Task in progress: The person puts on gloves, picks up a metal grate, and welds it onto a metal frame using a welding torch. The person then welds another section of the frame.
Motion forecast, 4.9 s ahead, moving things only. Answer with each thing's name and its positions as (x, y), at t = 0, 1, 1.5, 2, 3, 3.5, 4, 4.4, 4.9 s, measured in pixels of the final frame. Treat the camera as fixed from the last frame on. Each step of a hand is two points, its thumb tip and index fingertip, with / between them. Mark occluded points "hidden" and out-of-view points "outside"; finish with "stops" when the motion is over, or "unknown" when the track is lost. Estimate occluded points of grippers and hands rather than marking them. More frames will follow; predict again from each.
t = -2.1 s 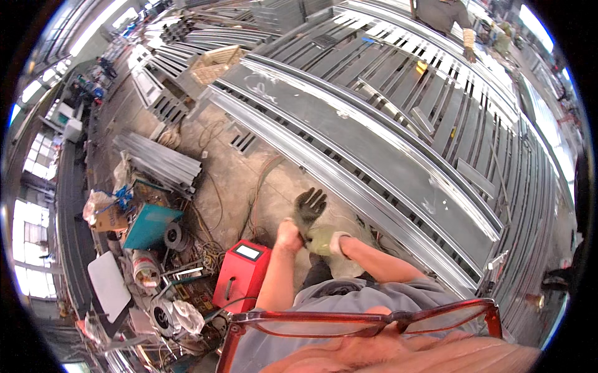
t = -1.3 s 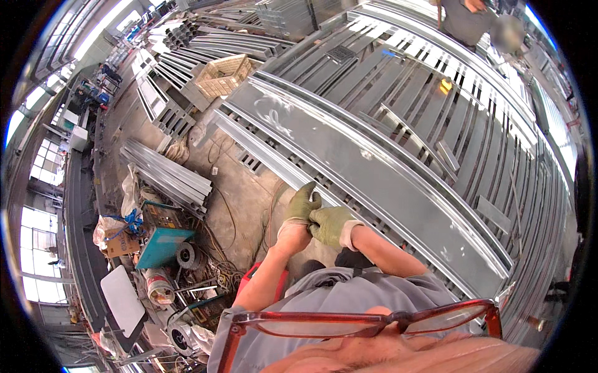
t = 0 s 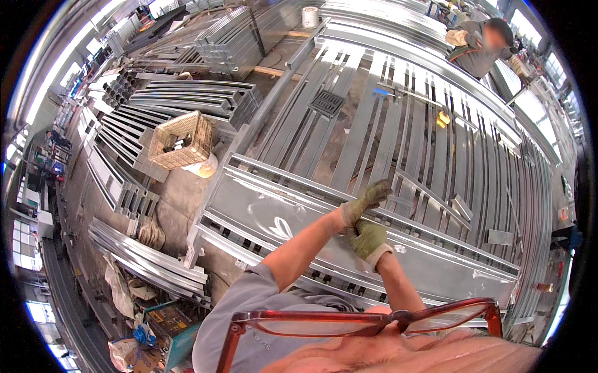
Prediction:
square patterned metal grate: (326, 103) (326, 103) (326, 103) (326, 103) (326, 103) (326, 100) (310, 92) (326, 130) (390, 285)
left hand: (378, 206)/(387, 182) (372, 171)/(368, 155) (380, 167)/(371, 149) (353, 159)/(359, 152) (339, 117)/(315, 99) (333, 116)/(315, 98) (317, 100)/(312, 100) (304, 121)/(308, 125) (405, 244)/(391, 244)
right hand: (343, 229)/(350, 228) (357, 190)/(363, 195) (347, 197)/(349, 200) (348, 191)/(351, 200) (368, 193)/(370, 197) (368, 195)/(370, 199) (369, 195)/(372, 202) (372, 187)/(375, 187) (408, 272)/(399, 266)

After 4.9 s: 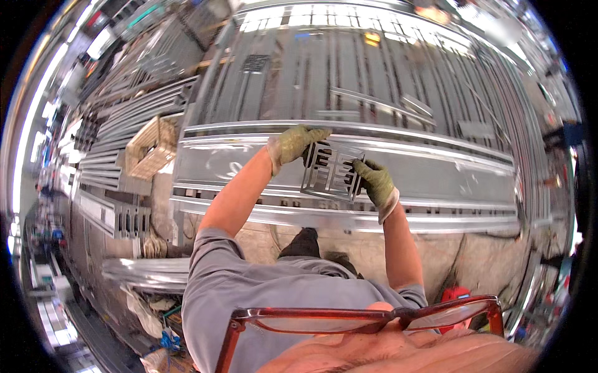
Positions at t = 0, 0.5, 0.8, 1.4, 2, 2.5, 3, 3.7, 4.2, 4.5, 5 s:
square patterned metal grate: (332, 172) (453, 243) (466, 233) (485, 193) (482, 178) (493, 175) (493, 175) (493, 175) (489, 169) (483, 178) (477, 178)
flat rectangular metal plate: (477, 130) (477, 130) (477, 130) (477, 130) (477, 130) (476, 129) (499, 151) (500, 185) (505, 181) (499, 184) (495, 185)
left hand: (332, 127)/(329, 140) (442, 210)/(440, 222) (446, 215)/(447, 219) (473, 181)/(471, 184) (464, 169)/(452, 163) (463, 139)/(461, 117) (484, 159)/(485, 139) (486, 191)/(489, 171) (489, 192)/(489, 169) (470, 195)/(471, 171) (466, 196)/(467, 174)
right hand: (357, 161)/(350, 162) (458, 252)/(451, 245) (468, 244)/(461, 237) (482, 207)/(472, 213) (494, 196)/(492, 194) (495, 193)/(494, 190) (494, 192)/(494, 189) (500, 208)/(502, 200) (495, 193)/(499, 176) (491, 191)/(491, 172) (489, 194)/(489, 174)

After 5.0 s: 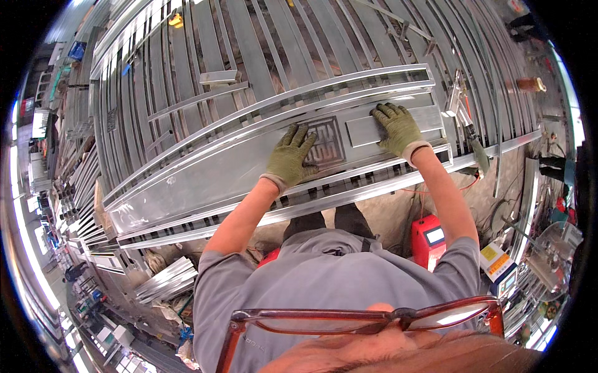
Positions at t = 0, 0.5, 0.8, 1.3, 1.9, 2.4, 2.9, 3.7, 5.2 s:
left hand: (317, 169)/(314, 135) (335, 163)/(323, 131) (329, 162)/(319, 131) (295, 161)/(297, 143) (308, 166)/(309, 144) stops
right hand: (382, 141)/(375, 110) (385, 141)/(377, 111) (387, 141)/(386, 112) (328, 211)/(331, 194) (322, 204)/(323, 185) (318, 199)/(323, 184) (317, 198)/(322, 185) (324, 196)/(328, 183) (360, 175)/(372, 164)

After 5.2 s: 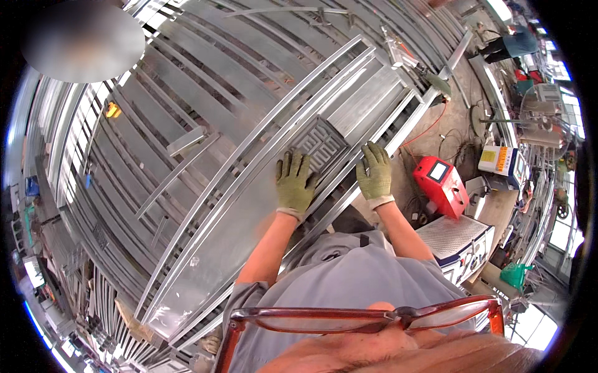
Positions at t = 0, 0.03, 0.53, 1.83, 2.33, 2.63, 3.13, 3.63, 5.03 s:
left hand: (318, 174)/(308, 155) (318, 174)/(308, 155) (318, 174)/(308, 155) (308, 177)/(300, 157) (316, 172)/(309, 152) (315, 172)/(308, 152) (317, 172)/(309, 153) (318, 171)/(309, 152) (271, 216)/(265, 207)
right hand: (363, 157)/(367, 142) (364, 156)/(368, 141) (366, 94)/(381, 81) (333, 222)/(329, 207) (350, 160)/(348, 144) (348, 158)/(346, 144) (349, 158)/(346, 146) (349, 158)/(346, 144) (349, 221)/(344, 212)

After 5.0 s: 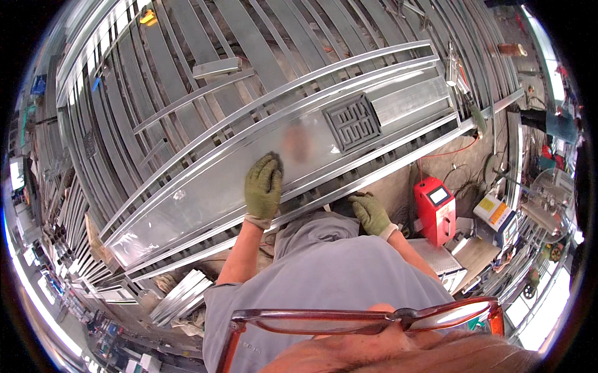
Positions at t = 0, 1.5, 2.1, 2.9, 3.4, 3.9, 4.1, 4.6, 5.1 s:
silver welding torch: (452, 71) (450, 67) (505, 214) (407, 219) (377, 225) (324, 206) (310, 197) (309, 186) (299, 166)
left hand: (279, 173)/(277, 161) (348, 138)/(342, 119) (354, 125)/(351, 105) (379, 270)/(379, 257) (351, 274)/(354, 266) (321, 134)/(330, 127) (341, 124)/(352, 123) (339, 123)/(352, 126) (350, 119)/(353, 121)
right hand: (352, 207)/(350, 196) (452, 77)/(451, 72) (483, 213)/(491, 207) (384, 228)/(389, 217) (358, 245)/(367, 219) (321, 220)/(334, 203) (311, 213)/(324, 196) (308, 204)/(324, 188) (305, 185)/(316, 172)

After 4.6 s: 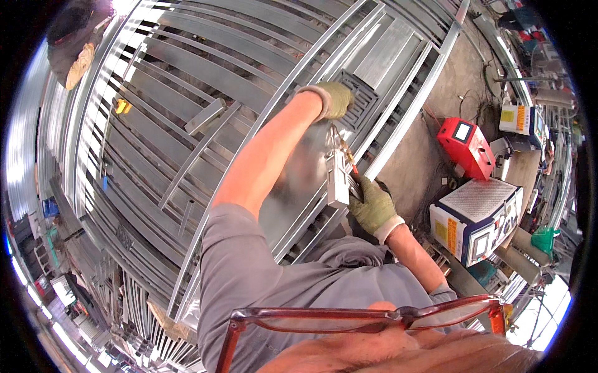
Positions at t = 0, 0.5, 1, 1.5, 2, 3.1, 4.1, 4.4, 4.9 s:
square patterned metal grate: (354, 101) (355, 101) (355, 100) (343, 97) (343, 97) (353, 101) (355, 101) stops
silver welding torch: (337, 177) (322, 164) (317, 157) (320, 183) (323, 182) (316, 162) stops
left hand: (336, 110)/(348, 106) (343, 101)/(347, 102) (346, 100)/(345, 101) (277, 61)/(288, 51) (298, 90)/(301, 78) (346, 106)/(353, 105) (347, 108)/(351, 105) (347, 109)/(352, 104) (343, 110)/(350, 108)
right hand: (346, 195)/(354, 174) (335, 179)/(338, 163) (332, 173)/(336, 159) (331, 202)/(336, 178) (332, 201)/(340, 179) (327, 180)/(334, 162) stops

